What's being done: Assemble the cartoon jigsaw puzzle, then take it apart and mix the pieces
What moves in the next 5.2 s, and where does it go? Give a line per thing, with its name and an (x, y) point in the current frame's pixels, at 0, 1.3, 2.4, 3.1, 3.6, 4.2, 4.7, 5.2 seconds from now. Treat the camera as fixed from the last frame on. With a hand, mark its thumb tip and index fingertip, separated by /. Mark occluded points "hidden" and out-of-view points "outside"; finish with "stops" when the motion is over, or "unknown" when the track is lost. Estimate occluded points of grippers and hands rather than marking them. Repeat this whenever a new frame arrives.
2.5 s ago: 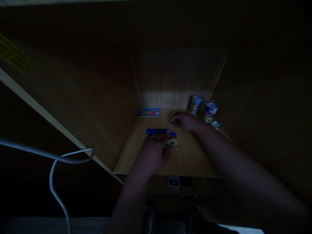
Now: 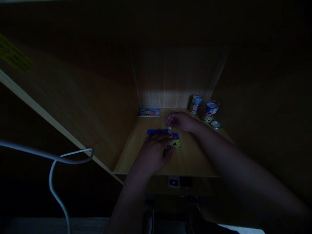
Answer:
small multicolored puzzle piece: (170, 128) (172, 122) hidden hidden hidden hidden hidden hidden
right hand: (170, 127)/(168, 125) (175, 122)/(170, 123) (166, 125)/(168, 125) (171, 122)/(166, 124) (172, 125)/(166, 128) (167, 133)/(167, 132) (169, 126)/(168, 123) (172, 123)/(167, 123)

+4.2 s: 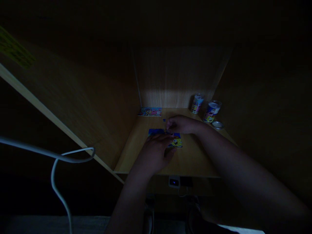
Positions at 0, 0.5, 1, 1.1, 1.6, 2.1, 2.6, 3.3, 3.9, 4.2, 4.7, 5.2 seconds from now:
left hand: (175, 150)/(177, 140) (175, 150)/(177, 140) (175, 150)/(178, 140) (175, 150)/(178, 140) (176, 150)/(178, 140) (175, 150)/(178, 140) (175, 149)/(178, 140) (175, 150)/(177, 140) (175, 149)/(177, 140) (175, 150)/(177, 140) (170, 144)/(170, 136) (171, 145)/(172, 140)
right hand: (168, 132)/(168, 132) (170, 125)/(169, 123) (173, 122)/(168, 123) (174, 122)/(168, 122) (171, 124)/(165, 124) (174, 121)/(168, 121) (178, 120)/(174, 121) (182, 120)/(178, 120) (184, 119)/(181, 119) (186, 118)/(183, 117) (177, 119)/(172, 120) (170, 128)/(169, 131)

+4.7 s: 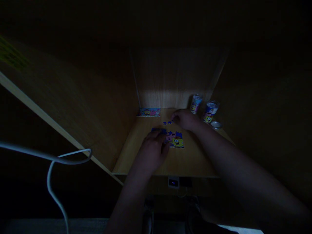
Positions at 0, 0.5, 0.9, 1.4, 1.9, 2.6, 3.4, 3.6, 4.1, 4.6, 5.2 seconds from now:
cartoon jigsaw puzzle: (167, 138) (169, 138) (170, 139) (171, 139) (171, 140) (169, 141) (170, 141) (170, 141) (172, 141) (172, 142) (173, 144)
left hand: (168, 145)/(169, 137) (170, 146)/(171, 141) (171, 146)/(172, 142) (171, 146)/(172, 143) (171, 146)/(171, 143) (168, 146)/(168, 145) (168, 146)/(167, 145) (169, 146)/(170, 144) (170, 147)/(174, 144) (171, 147)/(173, 146) (170, 147)/(170, 148)
right hand: (175, 119)/(171, 120) (169, 129)/(168, 132) (171, 128)/(167, 131) (169, 132)/(167, 134) (165, 134)/(164, 134) (167, 130)/(165, 130) (168, 129)/(160, 129) (166, 126)/(160, 126) (166, 133)/(166, 134) (166, 130)/(166, 130) (167, 128)/(163, 131)

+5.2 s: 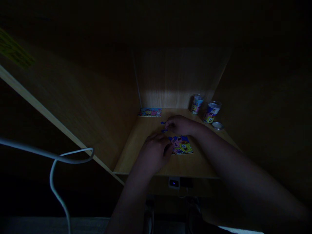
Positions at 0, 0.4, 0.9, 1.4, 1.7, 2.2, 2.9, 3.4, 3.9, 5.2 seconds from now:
left hand: (172, 147)/(172, 148) (171, 147)/(172, 147) (173, 146)/(174, 148) (174, 149)/(178, 144) (174, 150)/(178, 144) (175, 152)/(178, 144) (174, 151)/(179, 144) stops
right hand: (168, 128)/(164, 131) (165, 130)/(158, 130) (166, 127)/(161, 129) (165, 133)/(167, 136) (164, 132)/(164, 134) (164, 133)/(163, 133) (167, 127)/(164, 127) (168, 128)/(163, 131) (166, 130)/(166, 130) (171, 125)/(167, 127)

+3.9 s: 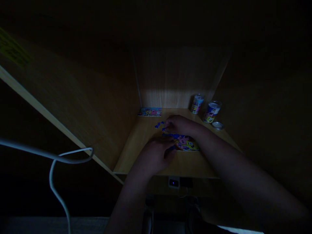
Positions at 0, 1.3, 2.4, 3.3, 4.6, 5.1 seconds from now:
cartoon jigsaw puzzle: (180, 142) (180, 142) (165, 138) (162, 138) (152, 139) (152, 139)
left hand: (175, 151)/(180, 146) (174, 152)/(179, 146) (172, 147)/(175, 145) (171, 145)/(173, 144) (169, 145)/(170, 147) (169, 146)/(169, 147)
right hand: (166, 130)/(166, 130) (171, 125)/(167, 127) (175, 127)/(174, 131) (166, 131)/(169, 134) (168, 129)/(171, 131) (171, 127)/(173, 127)

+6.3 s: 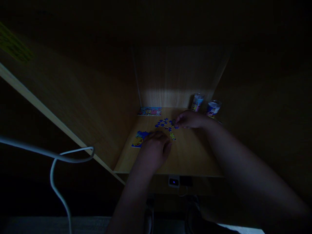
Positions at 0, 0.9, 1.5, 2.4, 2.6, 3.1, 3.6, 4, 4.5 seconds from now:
small yellow puzzle piece: hidden hidden hidden hidden (175, 138) (174, 137) (172, 130) (180, 127) (182, 121)
left hand: (169, 144)/(170, 146) (169, 144)/(171, 145) (173, 147)/(175, 145) (174, 148)/(175, 145) stops
right hand: (176, 127)/(177, 127) (169, 131)/(170, 130) (171, 134)/(173, 131) (172, 138)/(172, 135) (171, 136)/(174, 135) (172, 137)/(176, 137) (172, 130)/(170, 127) (181, 127)/(179, 125) (181, 122)/(181, 120)

